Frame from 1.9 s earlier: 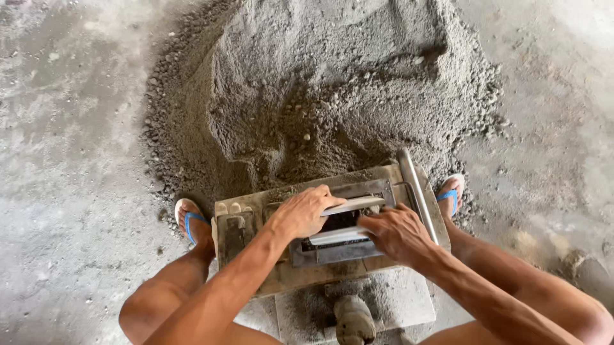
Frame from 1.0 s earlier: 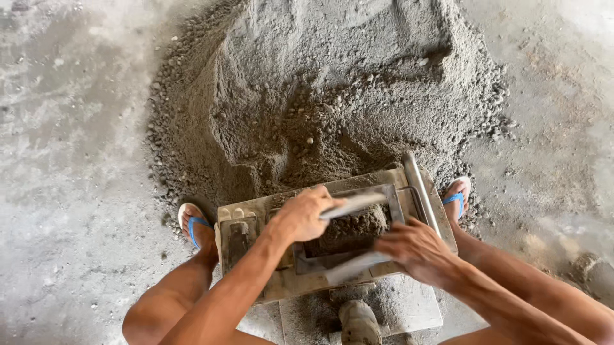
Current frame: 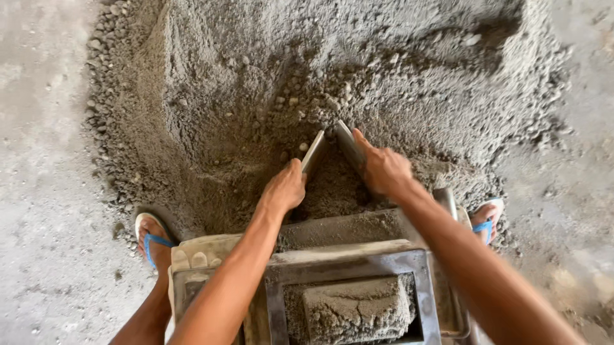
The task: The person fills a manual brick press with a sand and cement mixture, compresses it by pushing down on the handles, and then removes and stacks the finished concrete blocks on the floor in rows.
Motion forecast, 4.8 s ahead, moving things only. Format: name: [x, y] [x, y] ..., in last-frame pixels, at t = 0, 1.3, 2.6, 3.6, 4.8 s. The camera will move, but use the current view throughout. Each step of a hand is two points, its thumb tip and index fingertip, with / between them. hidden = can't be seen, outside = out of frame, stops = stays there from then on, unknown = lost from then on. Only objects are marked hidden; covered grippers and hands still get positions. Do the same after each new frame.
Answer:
small metal scoop plate: [313, 153] [298, 169] stops
small metal scoop plate: [351, 149] [369, 154] stops
wooden tamper block with handle: hidden hidden outside [364, 304] [354, 305]
steel pipe: [446, 206] [446, 206] [446, 206] [510, 272] outside
left hand: [302, 176]/[297, 167] [181, 344]/[177, 308] outside [415, 328]/[380, 287] [330, 343]/[311, 285]
right hand: [370, 169]/[358, 133] [190, 337]/[190, 304] [394, 277]/[385, 266] [534, 251]/[512, 263] outside

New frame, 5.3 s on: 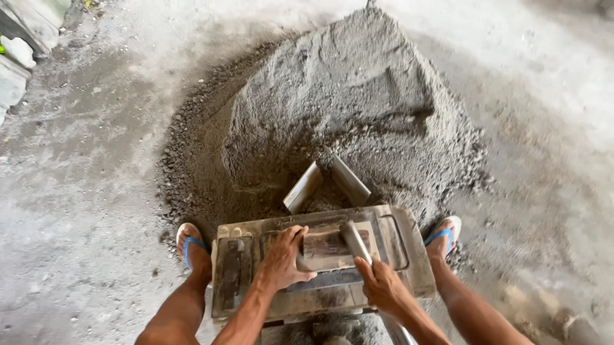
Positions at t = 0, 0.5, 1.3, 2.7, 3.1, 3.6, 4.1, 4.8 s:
wooden tamper block with handle: [331, 248] [331, 246] [332, 252] [339, 250] [332, 248] [195, 249] outside hidden
steel pipe: [376, 283] [381, 265] [375, 245] [406, 239] [389, 218] stops
left hand: [318, 274]/[308, 226] [316, 279]/[306, 232] [316, 279]/[307, 232] [355, 264]/[342, 231] [351, 265]/[341, 229] [217, 262]/[204, 233] outside [348, 279]/[311, 249]
right hand: [365, 259]/[366, 274] [363, 257]/[357, 264] [358, 259]/[360, 252] [405, 241]/[408, 259] [374, 254]/[361, 230] [230, 242]/[211, 220] outside [331, 227]/[326, 228]

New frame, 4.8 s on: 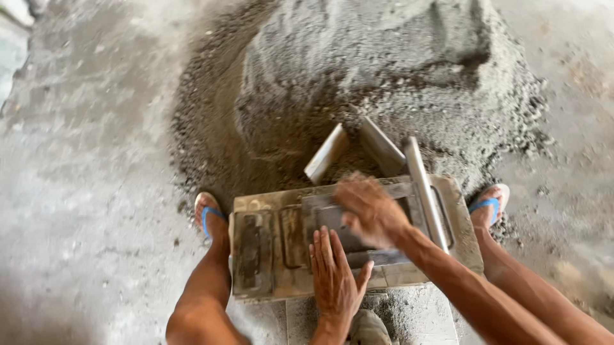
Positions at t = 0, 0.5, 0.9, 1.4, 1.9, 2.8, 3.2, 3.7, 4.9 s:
wide metal scraper plate: hidden outside outside outside outside [511, 246] [465, 237] [353, 241] [395, 205]
left hand: [378, 264]/[336, 231] outside outside outside outside [426, 214]/[425, 200] [344, 223]/[337, 197] [302, 218]/[304, 195] [338, 221]/[337, 200]
right hand: [359, 206]/[352, 206] outside outside outside outside [496, 267]/[501, 265] [444, 255]/[449, 243] [360, 239]/[376, 212] [404, 202]/[415, 195]

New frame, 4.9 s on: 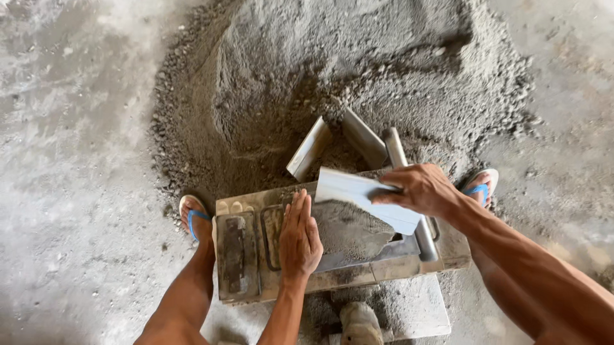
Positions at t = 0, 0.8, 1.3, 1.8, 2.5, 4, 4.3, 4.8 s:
wide metal scraper plate: [368, 199] [300, 243] [388, 215] [403, 175] [408, 208] outside outside hidden
left hand: [311, 220]/[310, 197] [235, 234]/[241, 206] [308, 222]/[305, 200] [309, 224]/[307, 201] [309, 221]/[305, 199] outside outside [330, 227]/[330, 220]
right hand: [375, 197]/[388, 188] [320, 241]/[343, 231] [396, 220]/[422, 194] [422, 174]/[436, 167] [424, 211]/[436, 203] outside outside [347, 239]/[340, 222]

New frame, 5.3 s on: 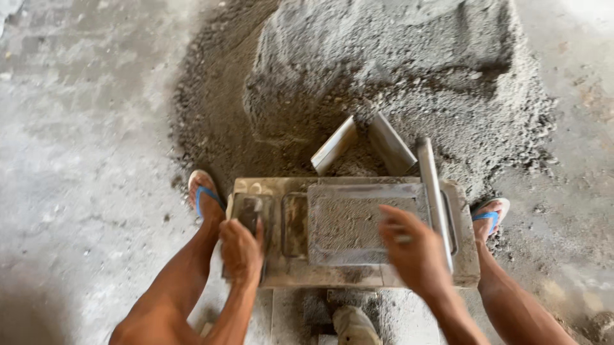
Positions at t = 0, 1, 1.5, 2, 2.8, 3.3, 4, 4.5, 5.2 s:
steel pipe: [434, 201] [434, 201] [448, 261] [395, 263] [401, 260] [395, 248] [392, 264] [461, 244] [449, 204]
dark press lid with handle: [248, 230] [378, 220] [373, 222] [358, 221] [363, 226] [367, 219] [370, 222] [382, 225] [382, 225]
left hand: [262, 217]/[239, 226] [384, 240]/[374, 213] [404, 234]/[374, 202] [356, 251]/[342, 191] [356, 256]/[344, 195] [357, 246]/[345, 193] [353, 250]/[343, 190] [321, 208]/[299, 184] [314, 198]/[312, 207]
right hand: [382, 237]/[376, 212] [454, 238]/[451, 238] [469, 236]/[464, 227] [383, 228]/[376, 251] [392, 235]/[386, 249] [382, 219]/[383, 249] [378, 232]/[371, 254] [446, 232]/[431, 252] [449, 209]/[455, 200]

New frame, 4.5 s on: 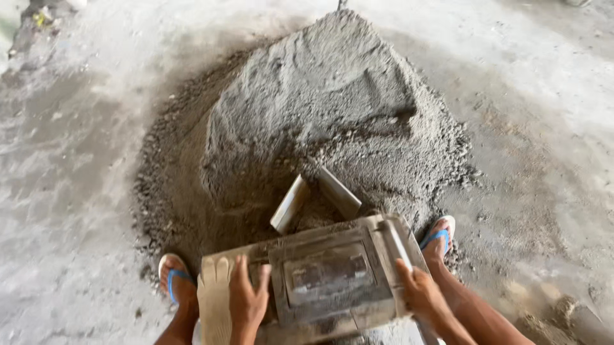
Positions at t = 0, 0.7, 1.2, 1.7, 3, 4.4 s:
steel pipe: [408, 273] [398, 236] stops
dark press lid with handle: [328, 273] [328, 273] [328, 273] [331, 297] outside outside
metal brick mold with handles: [328, 276] [330, 278] [322, 281] [328, 290] outside outside
left hand: [279, 270]/[257, 251] [270, 263]/[271, 271] [290, 292]/[289, 261] [251, 296]/[258, 303] outside outside
right hand: [392, 265]/[386, 286] [388, 245]/[392, 236] [366, 269]/[360, 245] [371, 229]/[369, 226] outside outside

